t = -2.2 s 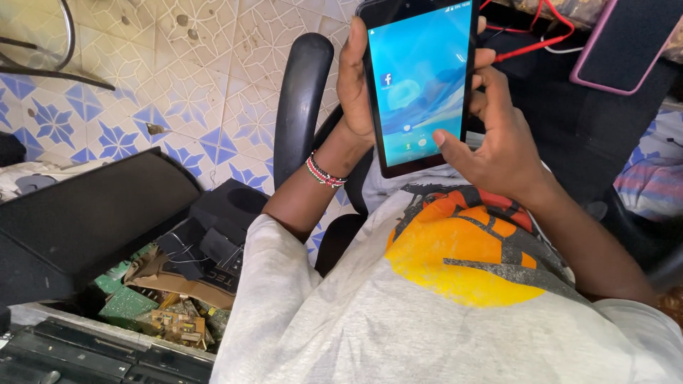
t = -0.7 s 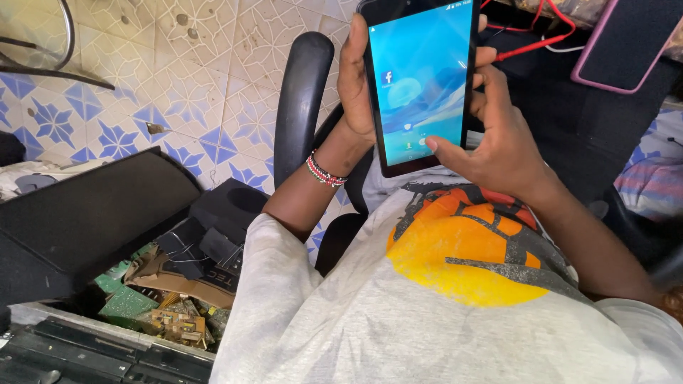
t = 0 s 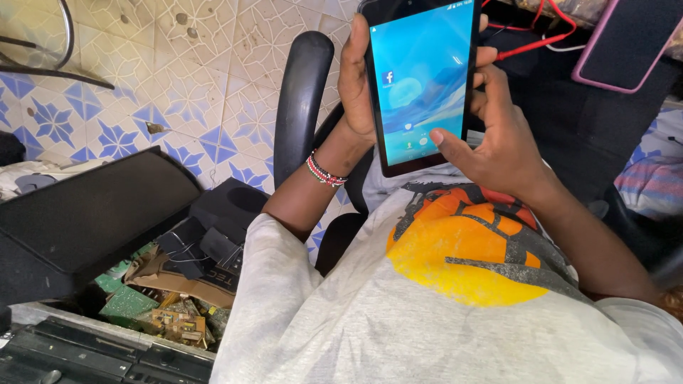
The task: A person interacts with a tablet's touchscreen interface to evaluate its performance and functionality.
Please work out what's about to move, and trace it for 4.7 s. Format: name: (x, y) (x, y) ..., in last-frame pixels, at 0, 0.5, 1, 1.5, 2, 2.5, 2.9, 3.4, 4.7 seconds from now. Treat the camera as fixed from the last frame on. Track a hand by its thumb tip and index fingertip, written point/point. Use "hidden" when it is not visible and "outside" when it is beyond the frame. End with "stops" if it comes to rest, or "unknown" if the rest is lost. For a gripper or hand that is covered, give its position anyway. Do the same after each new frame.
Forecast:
left hand: (358, 24)/(414, 36) (368, 27)/(430, 25) (371, 28)/(434, 24) (370, 28)/(431, 27) (372, 29)/(441, 27) (373, 29)/(437, 26) (376, 28)/(438, 23) (365, 27)/(422, 37) (360, 24)/(423, 26)
right hand: (433, 133)/(460, 75) (401, 164)/(407, 86) (393, 166)/(396, 84) (402, 151)/(411, 69) (401, 161)/(407, 78) (395, 165)/(399, 83) (398, 151)/(404, 72) (426, 141)/(465, 53) (447, 126)/(493, 52)

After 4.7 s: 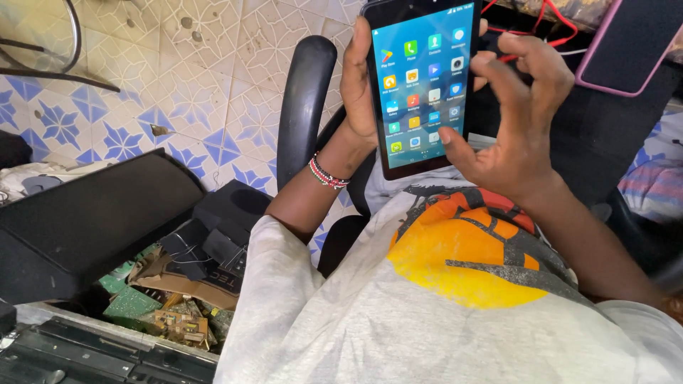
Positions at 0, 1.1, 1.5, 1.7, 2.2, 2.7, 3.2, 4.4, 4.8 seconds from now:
black tablet: (422, 86) (432, 91) (433, 94) (433, 94) (434, 93) (429, 91) (429, 91) (436, 95) (434, 94)
left hand: (360, 27)/(423, 28) (375, 31)/(439, 35) (382, 32)/(454, 37) (382, 33)/(450, 38) (380, 32)/(446, 39) (373, 29)/(445, 36) (373, 29)/(434, 27) (386, 32)/(449, 28) (382, 33)/(435, 37)
right hand: (447, 127)/(493, 54) (423, 134)/(432, 72) (419, 133)/(426, 65) (415, 130)/(425, 62) (415, 133)/(425, 64) (406, 146)/(416, 80) (416, 137)/(427, 76) (410, 133)/(423, 65) (417, 124)/(431, 62)

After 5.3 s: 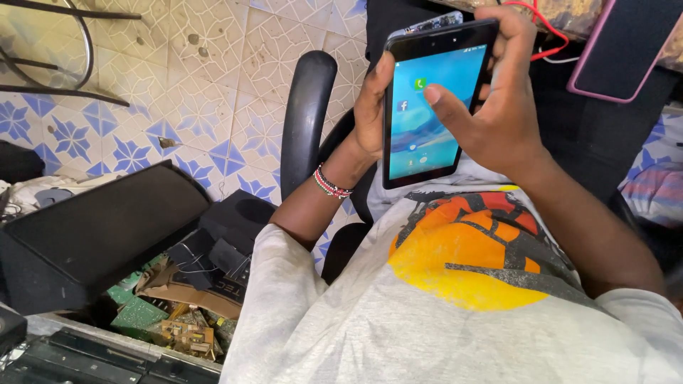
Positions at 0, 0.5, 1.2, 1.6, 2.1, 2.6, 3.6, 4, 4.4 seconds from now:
left hand: (388, 56)/(449, 50) (392, 65)/(413, 88) (392, 63)/(442, 56) (393, 65)/(423, 77) (392, 62)/(438, 64) (389, 53)/(409, 70) (391, 57)/(411, 80) (386, 52)/(445, 55) (394, 60)/(437, 75)
right hand: (430, 88)/(475, 22) (426, 82)/(477, 26) (428, 83)/(480, 21) (423, 82)/(478, 20) (432, 77)/(477, 22) (410, 102)/(492, 2) (422, 91)/(485, 6) (433, 91)/(483, 5) (427, 81)/(478, 24)

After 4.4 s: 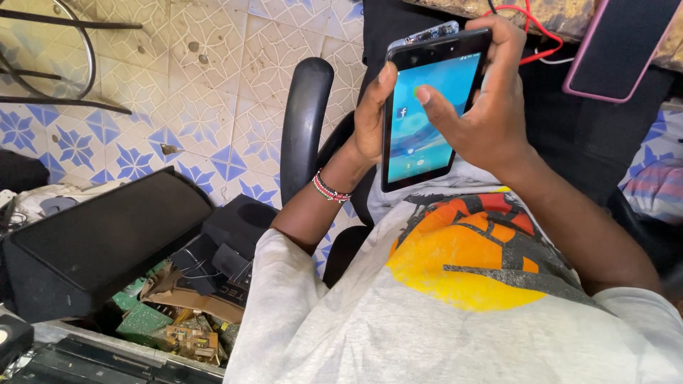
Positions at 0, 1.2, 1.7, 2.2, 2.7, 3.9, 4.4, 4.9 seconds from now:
black tablet: (431, 114) (428, 116) (428, 116) (427, 118) (431, 127) (428, 124) (416, 108) (413, 102)
left hand: (390, 66)/(432, 80) (379, 61)/(446, 55) (372, 61)/(439, 56) (370, 62)/(430, 55) (375, 86)/(436, 76) (370, 76)/(441, 72) (351, 58)/(415, 45) (351, 51)/(411, 36)
right hand: (422, 87)/(471, 31) (460, 80)/(472, 35) (452, 85)/(469, 33) (455, 83)/(470, 36) (473, 90)/(481, 50) (491, 83)/(475, 50) (459, 107)/(461, 32) (406, 150)/(474, 30)

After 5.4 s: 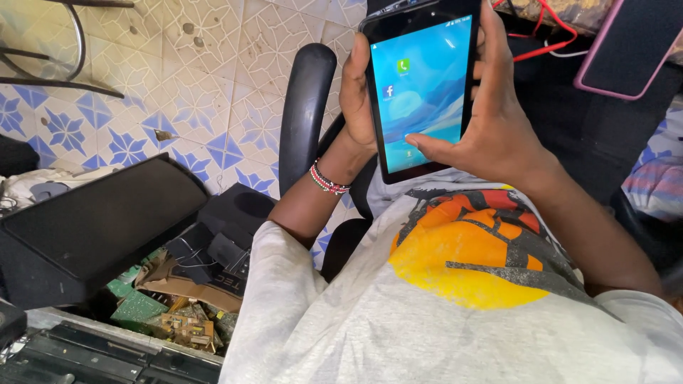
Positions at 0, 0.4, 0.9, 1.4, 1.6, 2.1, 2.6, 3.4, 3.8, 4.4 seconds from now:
left hand: (359, 40)/(416, 27) (359, 38)/(417, 26) (358, 38)/(422, 30) (361, 40)/(424, 32) (362, 40)/(425, 32) (364, 42)/(427, 31) (361, 41)/(432, 29) (362, 42)/(427, 29) (364, 39)/(423, 24) (363, 39)/(422, 30)
right hand: (406, 139)/(488, 18) (409, 133)/(488, 14) (423, 118)/(487, 11) (412, 120)/(486, 9) (413, 119)/(483, 12) (414, 119)/(482, 13) (437, 107)/(481, 17) (438, 108)/(482, 19) (416, 127)/(493, 8) (406, 139)/(487, 16)

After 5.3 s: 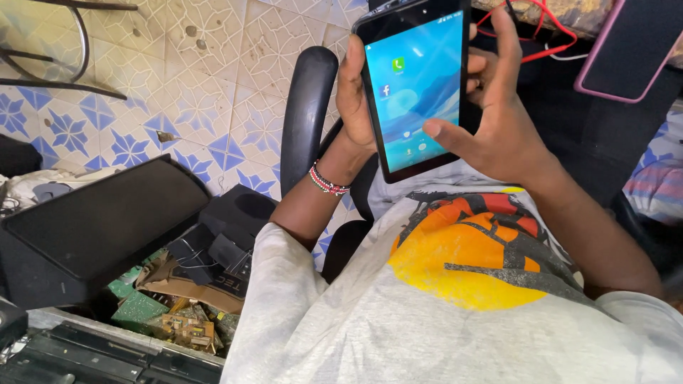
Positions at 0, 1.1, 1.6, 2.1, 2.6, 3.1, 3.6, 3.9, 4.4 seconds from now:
black tablet: (415, 91) (406, 82) stops
left hand: (354, 41)/(420, 36) (339, 49)/(446, 18) unknown
right hand: (420, 128)/(497, 13) (408, 126)/(437, 74) (415, 119)/(437, 74) (432, 118)/(429, 73) (407, 143)/(436, 73) stops

